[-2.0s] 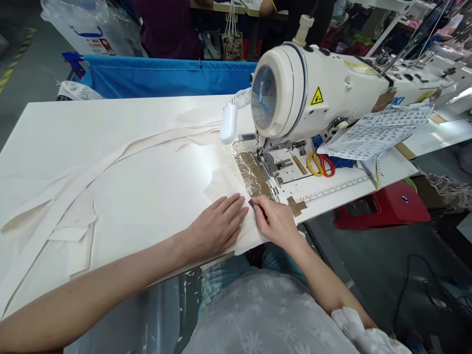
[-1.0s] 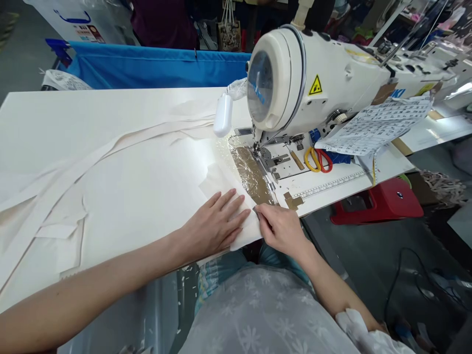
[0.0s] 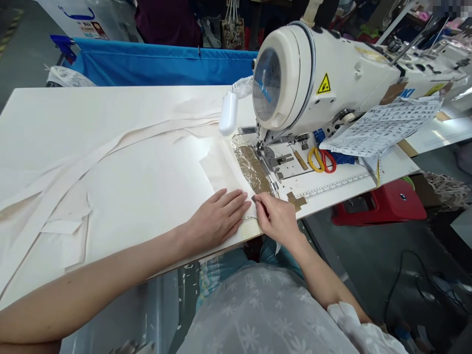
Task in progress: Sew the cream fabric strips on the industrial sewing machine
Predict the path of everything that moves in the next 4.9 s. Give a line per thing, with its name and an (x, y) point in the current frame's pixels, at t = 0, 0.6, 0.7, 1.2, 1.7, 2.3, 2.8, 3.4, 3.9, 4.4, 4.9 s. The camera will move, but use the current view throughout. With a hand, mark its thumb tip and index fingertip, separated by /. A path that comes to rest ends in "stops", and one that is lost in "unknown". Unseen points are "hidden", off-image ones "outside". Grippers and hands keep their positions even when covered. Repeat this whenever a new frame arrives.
small dark metal scraper: (254, 199) (258, 205) (258, 205) (248, 194) (266, 215) (268, 215) (257, 203) (259, 203) (261, 207) (256, 201) (267, 213)
left hand: (243, 219)/(250, 203) (241, 215)/(248, 200) (242, 218)/(250, 203) (241, 218)/(249, 203) (242, 224)/(250, 205) (243, 229)/(254, 212) (245, 220)/(254, 206) (246, 223)/(253, 208) (248, 224)/(256, 208) stops
right hand: (257, 202)/(252, 201) (265, 212)/(260, 215) (262, 208)/(257, 209) (252, 197)/(247, 197) (273, 219)/(267, 221) (276, 222)/(270, 226) (262, 207)/(257, 208) (265, 209)/(260, 211) (267, 212)/(262, 213) (260, 204)/(254, 205) (274, 216)/(268, 218)

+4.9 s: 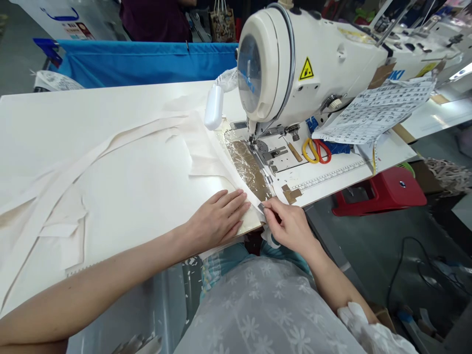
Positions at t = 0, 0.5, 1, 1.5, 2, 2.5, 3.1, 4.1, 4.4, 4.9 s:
cream fabric piece with curved band: (224, 169) (224, 168) (222, 165) (223, 166) (222, 166) (223, 165) (220, 160) stops
small dark metal scraper: (262, 206) (258, 199) (249, 194) (255, 196) (262, 205) (260, 208) (252, 198) (255, 202) (253, 201) (263, 209)
right hand: (269, 209)/(263, 211) (265, 203)/(258, 203) (253, 198)/(248, 198) (260, 198)/(256, 200) (268, 208)/(263, 207) (269, 212)/(263, 215) (257, 201)/(252, 203) (260, 205)/(255, 207) (259, 203)/(253, 203) (269, 213)/(264, 216)

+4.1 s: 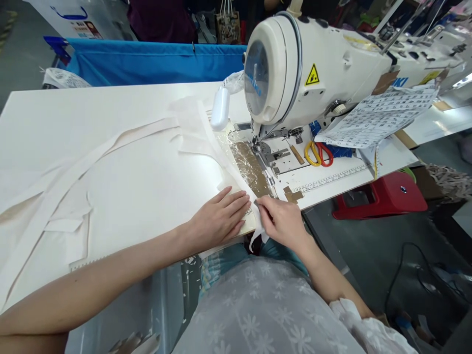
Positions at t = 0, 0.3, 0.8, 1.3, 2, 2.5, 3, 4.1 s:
cream fabric piece with curved band: (223, 160) (223, 160) (222, 161) (217, 162) (219, 162) (220, 161) (214, 156) (218, 158)
small dark metal scraper: (257, 203) (255, 201) (264, 210) (250, 195) (260, 200) (270, 210) (252, 194) (251, 194)
left hand: (244, 221)/(252, 205) (246, 222)/(250, 206) (244, 218)/(248, 205) (243, 218)/(247, 201) (244, 220)/(250, 205) (245, 220)/(251, 206) (239, 211)/(244, 198) (234, 215)/(246, 199)
right hand: (261, 205)/(256, 207) (260, 204)/(255, 204) (270, 214)/(265, 217) (255, 198)/(252, 201) (264, 203)/(260, 204) (274, 213)/(271, 218) (256, 196)/(252, 197) (254, 197)/(250, 198)

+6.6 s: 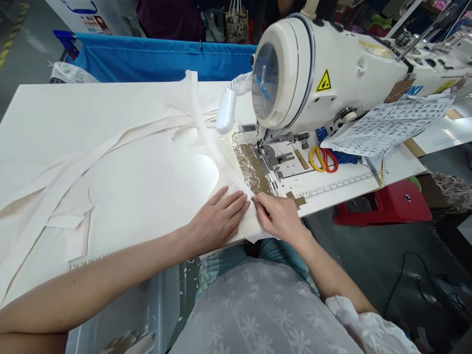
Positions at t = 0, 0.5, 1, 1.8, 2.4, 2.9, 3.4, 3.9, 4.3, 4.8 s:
small dark metal scraper: (254, 200) (256, 197) (249, 194) (258, 203) (264, 210) (255, 201) (254, 199) (259, 205) (255, 203) (265, 212)
left hand: (241, 220)/(249, 204) (241, 221)/(249, 205) (241, 221)/(249, 204) (238, 220)/(251, 206) (244, 225)/(254, 209) (242, 217)/(247, 202) (243, 220)/(250, 204) (246, 221)/(252, 206) (246, 224)/(253, 210) (246, 225)/(257, 211)
right hand: (261, 205)/(258, 209) (261, 200)/(256, 201) (253, 197)/(249, 197) (263, 206)/(259, 206) (272, 216)/(267, 219) (259, 204)/(255, 207) (259, 202)/(254, 203) (266, 211)/(262, 212) (260, 207)/(256, 207) (272, 217)/(268, 221)

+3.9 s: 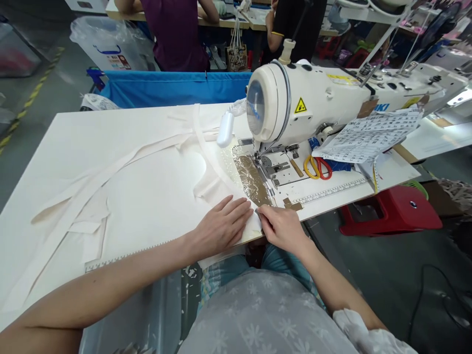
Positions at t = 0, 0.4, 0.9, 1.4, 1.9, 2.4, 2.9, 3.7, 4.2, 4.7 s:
cream fabric piece with curved band: (216, 174) (215, 173) (214, 172) (214, 173) (215, 174) (225, 176) (214, 213) (231, 255) (221, 265) (214, 266)
cream fabric piece with long band: (104, 176) (104, 176) (104, 176) (104, 176) (104, 176) (104, 176) (104, 176) (104, 176) (104, 176) (93, 181)
small dark metal scraper: (257, 210) (254, 209) (264, 217) (262, 216) (270, 219) (268, 220) (276, 242) (256, 258) (255, 259) (238, 279)
left hand: (245, 225)/(251, 211) (246, 228)/(252, 215) (246, 230)/(256, 216) (247, 234)/(262, 222) (247, 234)/(260, 221) (230, 186)/(234, 181) (215, 187)/(213, 193) (193, 288)/(192, 286) (193, 289)/(192, 284) (6, 271)/(31, 262)
right hand: (264, 217)/(261, 218) (258, 212)/(255, 213) (270, 222)/(267, 226) (266, 218)/(262, 220) (274, 223)/(270, 227) (274, 220)/(268, 221) (279, 237)/(269, 241) (257, 256)/(258, 254) (253, 262)/(256, 259) (240, 274)/(239, 277)

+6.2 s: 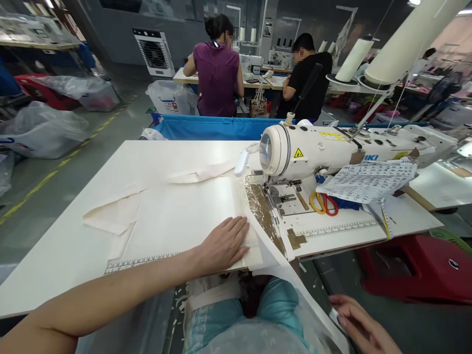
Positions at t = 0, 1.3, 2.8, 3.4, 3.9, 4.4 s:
cream fabric piece with long band: (270, 256) (255, 258) (250, 258) (251, 255) (250, 255) (254, 252)
small dark metal scraper: (333, 315) (251, 216) (256, 231) (260, 238) (256, 231) (266, 245)
right hand: (336, 315)/(341, 325) (254, 221)/(251, 222) (259, 234)/(256, 234) (262, 243)/(259, 246) (259, 234)/(256, 236) (271, 248)/(267, 251)

